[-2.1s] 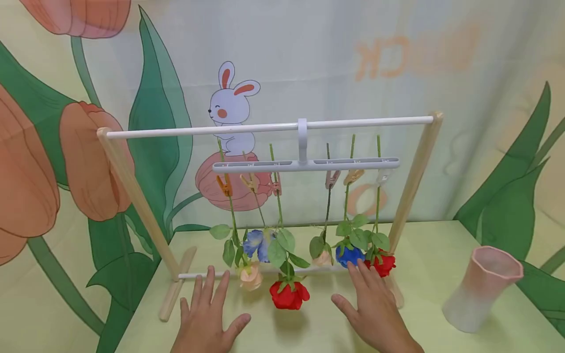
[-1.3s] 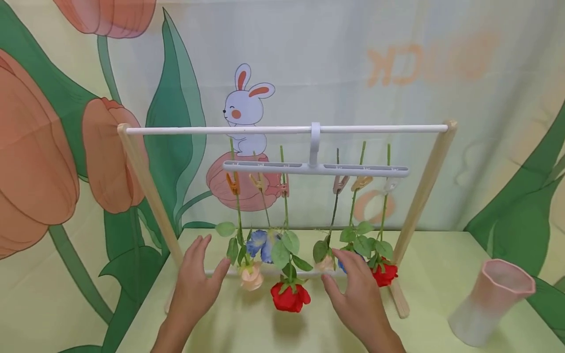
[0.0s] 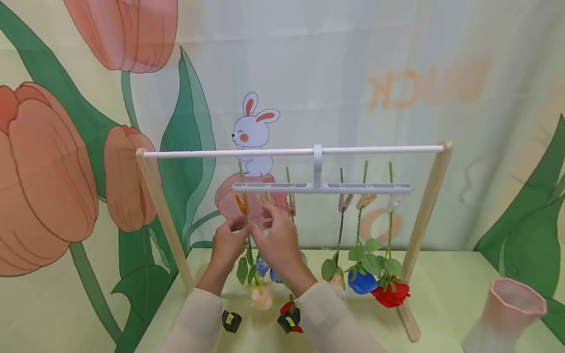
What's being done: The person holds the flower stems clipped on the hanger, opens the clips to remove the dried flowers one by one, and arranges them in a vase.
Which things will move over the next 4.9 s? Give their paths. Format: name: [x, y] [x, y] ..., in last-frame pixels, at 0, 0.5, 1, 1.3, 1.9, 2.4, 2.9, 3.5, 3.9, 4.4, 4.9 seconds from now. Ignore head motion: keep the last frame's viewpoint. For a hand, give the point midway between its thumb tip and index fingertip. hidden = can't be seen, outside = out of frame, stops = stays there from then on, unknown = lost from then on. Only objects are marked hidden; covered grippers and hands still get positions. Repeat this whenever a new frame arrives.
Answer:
peach rose with leafy stem: [252, 268] [254, 270] [248, 277] [246, 276] [249, 277] [245, 276] [230, 268] [227, 269] [222, 253] [211, 256] [206, 250]
orange clip: [243, 204] [243, 204] [239, 210] [239, 209] [237, 210] [232, 208] [232, 210] [239, 194] stops
left hand: [253, 218] [250, 225] [247, 226] [246, 226] [245, 227] [238, 229] [230, 229] [231, 228] [238, 226] [257, 233] [265, 236]
right hand: [258, 211] [246, 205] [241, 202] [241, 200] [241, 202] [238, 200] [240, 203] [248, 205] [257, 211] [275, 217] [275, 231]

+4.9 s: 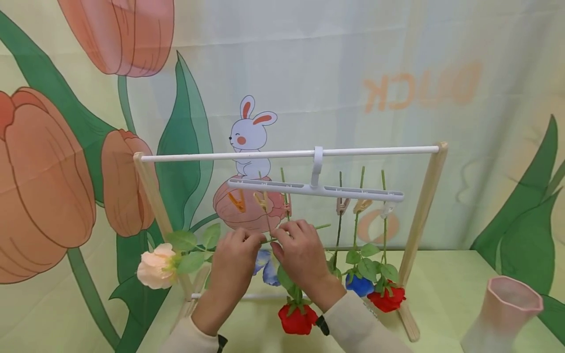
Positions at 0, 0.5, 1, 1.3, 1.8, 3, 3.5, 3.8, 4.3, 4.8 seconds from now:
peach rose with leafy stem: [205, 253] [209, 248] [218, 245] [239, 221] [276, 206] [395, 210] [465, 210] [509, 210] [496, 265] [493, 259]
blue iris: [267, 258] [267, 258] [267, 258] [267, 258] [267, 258] [271, 247] [273, 247] [273, 248] [271, 249] [266, 252]
left hand: [263, 238] [271, 241] [275, 240] [278, 244] [264, 240] [271, 218] [274, 220] [274, 222] [272, 222] [269, 222]
right hand: [273, 233] [277, 240] [287, 239] [299, 233] [329, 230] [432, 239] [483, 252] [500, 263] [521, 270] [466, 259]

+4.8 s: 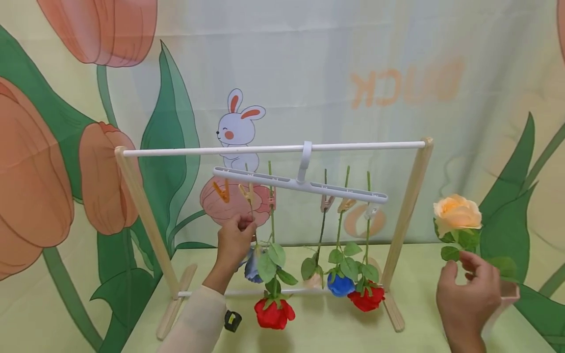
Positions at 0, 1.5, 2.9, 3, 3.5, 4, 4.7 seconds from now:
blue iris: [255, 249] [255, 253] [245, 270] [245, 270] [244, 271] [244, 275] [244, 279]
cream clip: [247, 192] [247, 192] [244, 198] [243, 198] [243, 200] stops
left hand: [258, 218] [256, 221] [248, 225] [249, 226] [249, 225] [250, 225] [251, 233]
right hand: [445, 252] [278, 209] [245, 191] stops

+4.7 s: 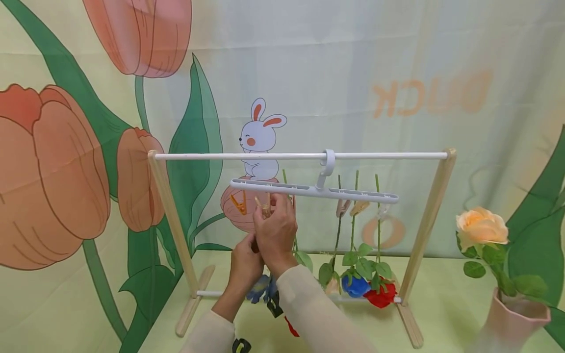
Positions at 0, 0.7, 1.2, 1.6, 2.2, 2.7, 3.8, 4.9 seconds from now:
blue iris: [264, 278] [267, 281] [266, 272] [245, 253] [242, 246] [249, 235] [318, 202] [467, 219]
red rose with leafy stem: [290, 321] [290, 321] [290, 321] [290, 321] [290, 321] [290, 321] [290, 321] [286, 263]
cream clip: [266, 207] [268, 206] [276, 194] stops
left hand: [268, 237] [271, 245] [269, 241] [271, 240] [275, 240] [283, 241] [287, 222] [297, 219]
right hand: [266, 198] [272, 202] [284, 211] [283, 225] [283, 238] [289, 232] [349, 223] [476, 241]

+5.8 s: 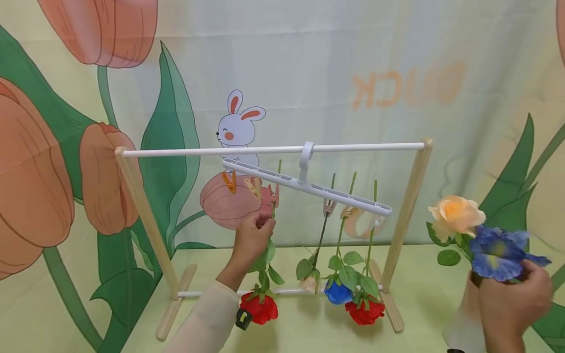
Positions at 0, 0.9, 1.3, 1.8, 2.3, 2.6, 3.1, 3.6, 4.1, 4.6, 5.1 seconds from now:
blue iris: [500, 267] [489, 280] stops
red rose with leafy stem: [265, 264] [266, 267] [264, 269] [264, 269] [268, 269] [269, 271] [270, 273] [270, 274] [269, 276] [265, 284] [259, 287]
left hand: [276, 215] [276, 217] [274, 218] [275, 219] [276, 221] [276, 221] [273, 222] [274, 221] [274, 223] [273, 228] [273, 233]
right hand: [490, 255] [420, 236] [368, 232] [344, 225] [309, 211] [287, 205] [271, 196] stops

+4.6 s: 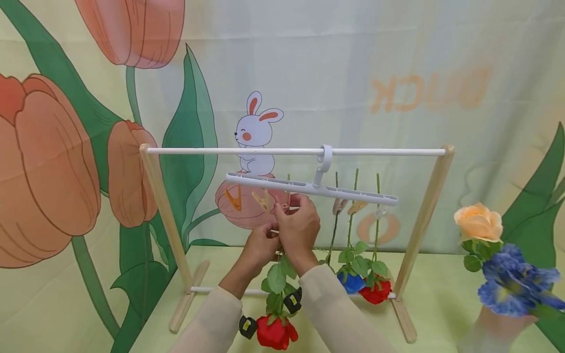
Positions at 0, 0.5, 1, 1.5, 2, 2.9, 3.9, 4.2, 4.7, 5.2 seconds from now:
red rose with leafy stem: [280, 283] [273, 286] [268, 291] [262, 293] [254, 282] [242, 264] [285, 245] [300, 245] [328, 249] [364, 232]
left hand: [287, 229] [287, 234] [287, 243] [285, 247] [286, 251] [288, 255] [295, 248] [300, 273] [315, 257] [322, 241]
right hand: [283, 198] [283, 199] [284, 200] [285, 207] [290, 221] [294, 253] [330, 251] [345, 252] [370, 260] [408, 260]

